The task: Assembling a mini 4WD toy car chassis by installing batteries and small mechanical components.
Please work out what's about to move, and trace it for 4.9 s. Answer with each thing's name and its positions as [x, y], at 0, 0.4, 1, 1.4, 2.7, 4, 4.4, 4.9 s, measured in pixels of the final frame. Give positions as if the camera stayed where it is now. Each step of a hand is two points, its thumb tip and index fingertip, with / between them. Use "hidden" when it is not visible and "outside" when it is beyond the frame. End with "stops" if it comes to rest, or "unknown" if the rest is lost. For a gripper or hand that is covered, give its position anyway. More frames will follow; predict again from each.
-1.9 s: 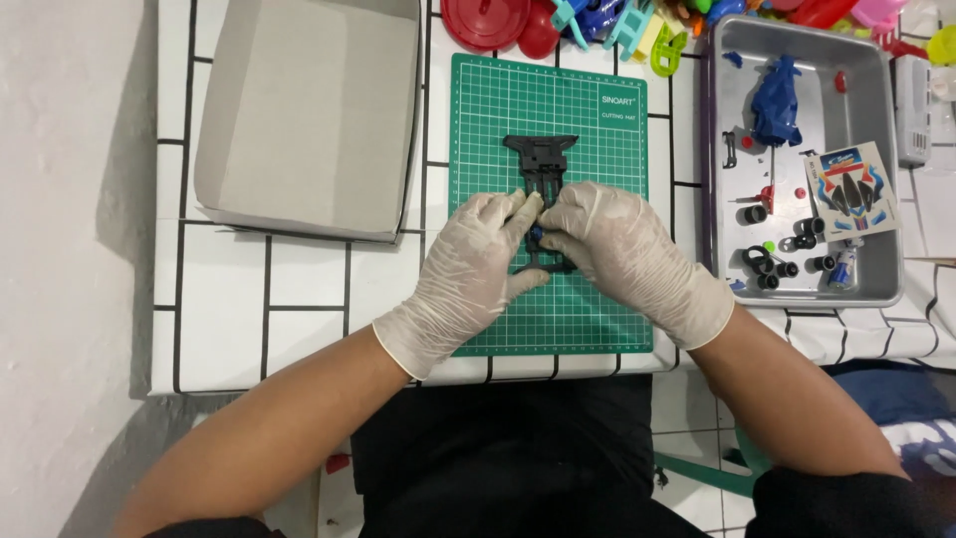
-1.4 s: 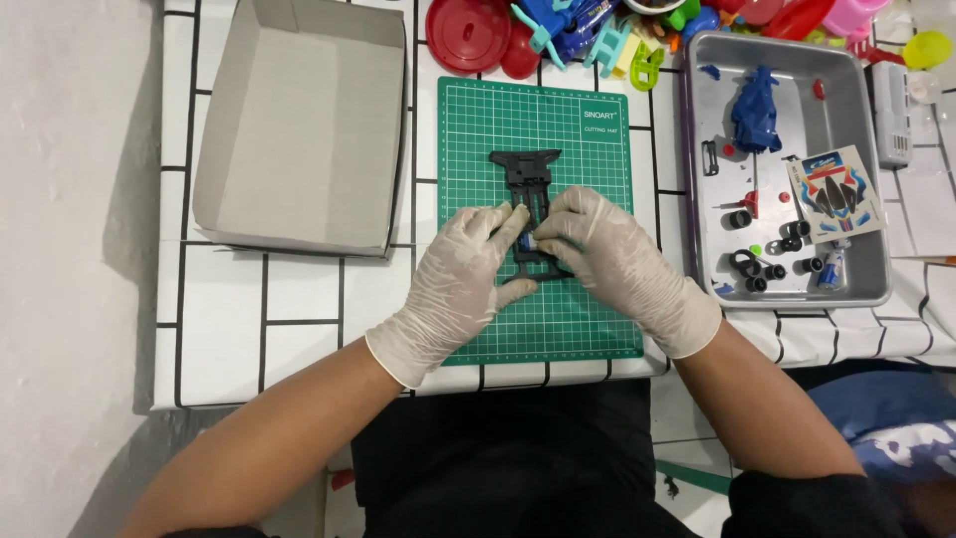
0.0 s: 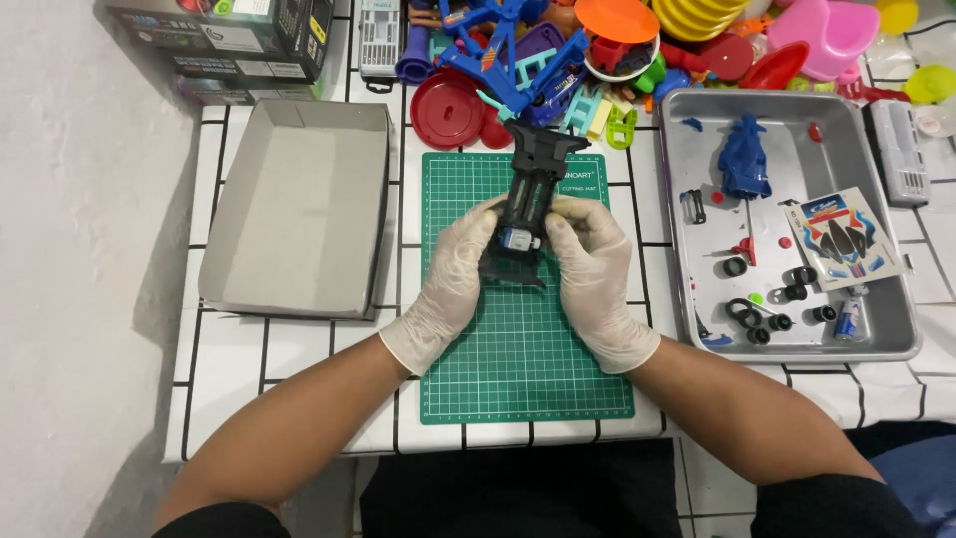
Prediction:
black toy car chassis: [529, 202] [511, 198] [506, 202] [511, 206] [508, 215] [511, 222] [523, 229] [520, 230]
small silver and blue motor: [518, 239] [505, 237] [498, 240] [507, 239] [505, 246] [507, 252] [518, 260] [518, 262]
blue and white AA battery: [848, 317] [848, 317] [848, 317] [848, 317] [848, 317] hidden [830, 273] [570, 182]
left hand: [491, 211]/[521, 191] [481, 215]/[508, 187] [473, 217]/[496, 189] [464, 219]/[502, 195] [480, 222]/[502, 182] [475, 211]/[514, 194] [484, 224]/[527, 197] [485, 222]/[522, 189]
right hand: [543, 210]/[547, 201] [531, 246]/[529, 209] [496, 258]/[507, 221] [507, 254]/[517, 212] [504, 260]/[524, 186] [844, 303]/[851, 318] [830, 272]/[852, 240] [579, 179]/[575, 133]

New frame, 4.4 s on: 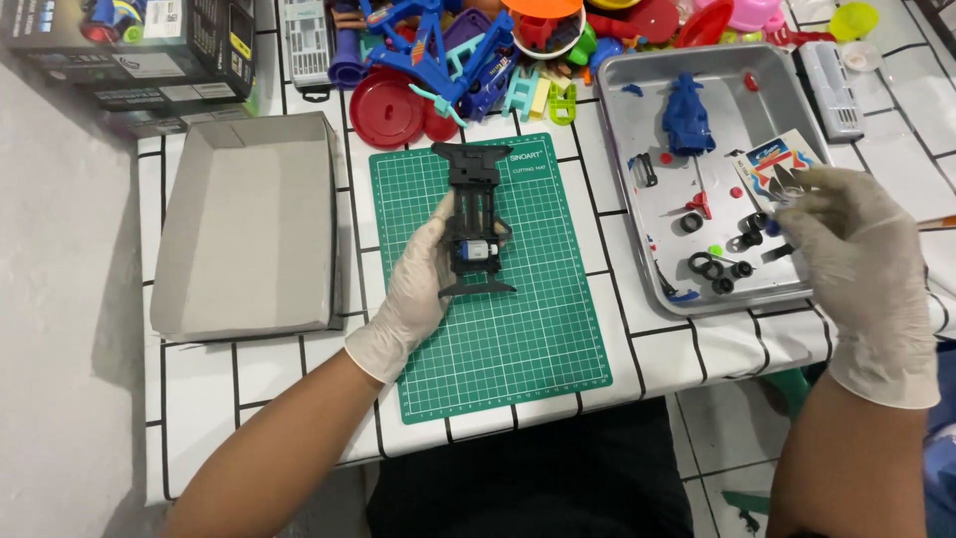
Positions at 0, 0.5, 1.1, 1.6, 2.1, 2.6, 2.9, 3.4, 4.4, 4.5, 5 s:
blue and white AA battery: [780, 217] [501, 163] [459, 203] [451, 207] [449, 201] [460, 200] [463, 202] [466, 208] [475, 216] stops
blue and white AA battery: hidden hidden hidden hidden hidden hidden hidden hidden hidden [793, 208] [817, 205]
colorful sticker sheet: [777, 169] [777, 169] [777, 169] [777, 169] [777, 169] [777, 169] [777, 169] [777, 169] [776, 167] [757, 162] [743, 164]
left hand: [433, 218]/[475, 186] [434, 217]/[470, 179] [444, 233]/[454, 190] [443, 228]/[450, 193] [450, 221]/[458, 184] [466, 219]/[470, 180] [469, 221]/[470, 188] [482, 219]/[485, 187] [482, 227]/[493, 203] [482, 227]/[495, 208] [488, 230]/[500, 208]
right hand: [780, 215]/[795, 181] [515, 159]/[505, 114] [464, 220]/[471, 207] [470, 237]/[458, 202] [461, 229]/[482, 151] [468, 229]/[489, 169] [468, 227]/[485, 176] [476, 233]/[486, 183] [820, 231]/[803, 212] [820, 228]/[806, 205] [830, 207]/[832, 193]

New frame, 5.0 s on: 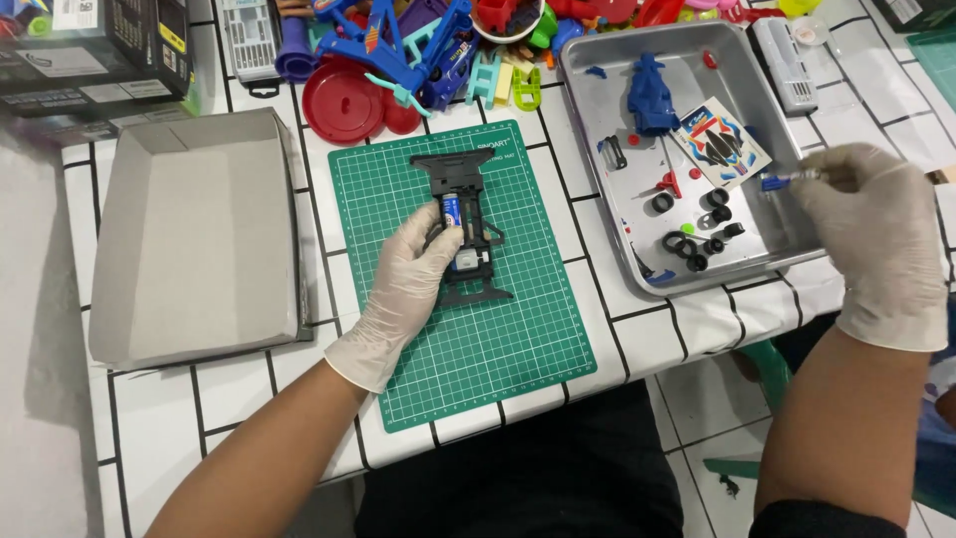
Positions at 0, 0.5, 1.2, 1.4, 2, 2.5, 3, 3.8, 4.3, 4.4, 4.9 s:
small silver and blue motor: [465, 259] [464, 260] [466, 258] [466, 260] [476, 271] [476, 268] [473, 265] [467, 266] [468, 272] [469, 274] [472, 279]
blue and white AA battery: [451, 215] [450, 217] [448, 216] [451, 217] [465, 226] [460, 225] [455, 222] [449, 225] [450, 229] [453, 230] [461, 235]
blue and white AA battery: [786, 181] [511, 196] [495, 192] hidden hidden hidden [498, 191] [464, 228] [467, 223] [469, 224] [477, 232]
left hand: [462, 227]/[474, 203] [462, 227]/[470, 200] [467, 227]/[463, 194] [467, 226]/[464, 196] [484, 241]/[481, 205] [474, 234]/[472, 226] [463, 230]/[466, 223] [465, 226]/[466, 212] [477, 237]/[465, 215] [480, 236]/[467, 217] [488, 244]/[478, 229]
right hand: [798, 183]/[799, 169] [513, 189]/[515, 158] [485, 179]/[480, 168] [480, 187]/[474, 167] [484, 212]/[479, 191] [527, 183]/[476, 147] [477, 197]/[485, 160] [464, 213]/[458, 194] [466, 222]/[496, 164] [464, 222]/[495, 161] [465, 205]/[471, 185]

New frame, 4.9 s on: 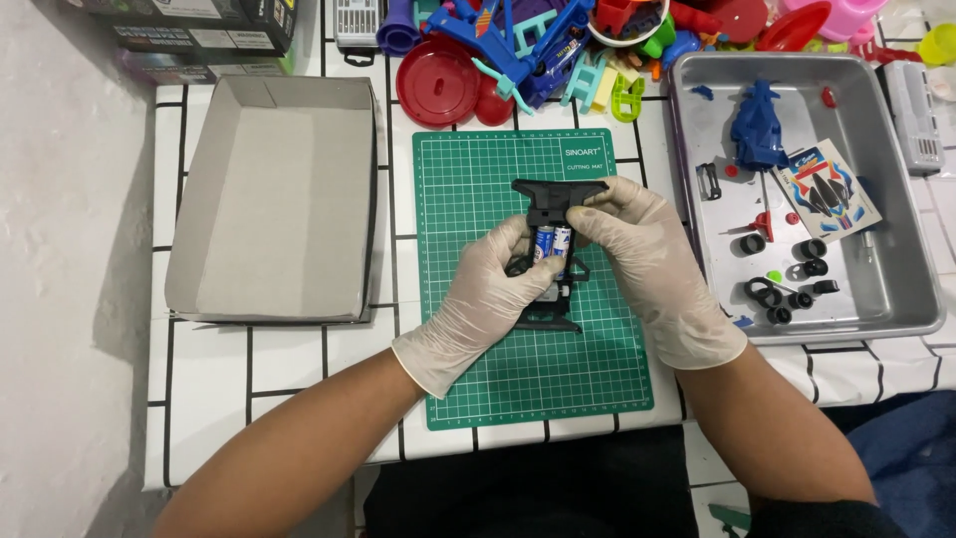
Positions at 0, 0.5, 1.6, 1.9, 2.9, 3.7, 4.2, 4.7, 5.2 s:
small silver and blue motor: [547, 291] [547, 292] [547, 293] [548, 294] [545, 276] [549, 262] [544, 263] [546, 267] [545, 274]
blue and white AA battery: [544, 244] [542, 243] [544, 244] [545, 245] [535, 231] [532, 227] [532, 224] [587, 212] [873, 266]
blue and white AA battery: [562, 244] [558, 243] [560, 245] [561, 245] [552, 239] [602, 216] [580, 233] [677, 245] [768, 256]
left hand: [572, 258]/[562, 240] [571, 254]/[563, 236] [576, 262]/[571, 243] [574, 258]/[570, 242] [553, 236]/[556, 213] [534, 216]/[543, 198] [520, 220]/[530, 209] [528, 220]/[533, 202] [527, 228]/[536, 205]
right hand: [555, 213]/[565, 194] [553, 215]/[566, 202] [549, 217]/[566, 209] [550, 204]/[560, 199] [553, 238]/[554, 211] [604, 231]/[567, 197] [525, 241]/[538, 234] [586, 224]/[588, 225] [879, 272]/[879, 262]

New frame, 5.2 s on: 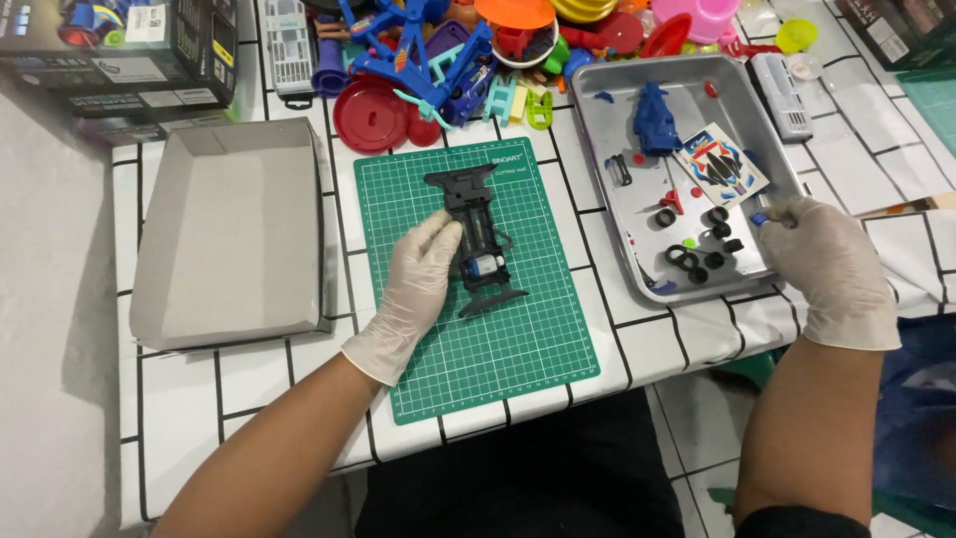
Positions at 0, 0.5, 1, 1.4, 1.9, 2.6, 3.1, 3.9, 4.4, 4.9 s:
black toy car chassis: [476, 239] [472, 239] [465, 234] [465, 236] [458, 240] [432, 228] [456, 247] [499, 229] stops
small silver and blue motor: [482, 265] [471, 267] [467, 263] [469, 265] [466, 263] [447, 258] [459, 275] [455, 281] stops
blue and white AA battery: [762, 220] hidden hidden hidden hidden [737, 247] stops
blue and white AA battery: [674, 224] [749, 224] stops
blue toy car body shell: [654, 121] [654, 121] [654, 121] [647, 117] [666, 109] [506, 196] [518, 225] [538, 226] stops
black plastic wheel: hidden hidden hidden hidden hidden [718, 230] [718, 230] [718, 230] [733, 239] [699, 259]
left hand: [458, 225]/[467, 206] [448, 225]/[463, 206] [445, 224]/[455, 205] [452, 221]/[458, 205] [441, 222]/[453, 202] [431, 211]/[436, 197] [440, 237]/[438, 233] [526, 237]/[519, 224] [672, 256]/[673, 253] [691, 266]/[691, 232]
right hand: [770, 225]/[773, 218] [771, 204]/[775, 192] [662, 157]/[661, 121] [653, 162]/[651, 135] [691, 120]/[680, 101] [531, 229]/[527, 223] [531, 283]/[522, 265] [757, 239]/[753, 223] [710, 237]/[717, 226] [695, 273]/[700, 241]

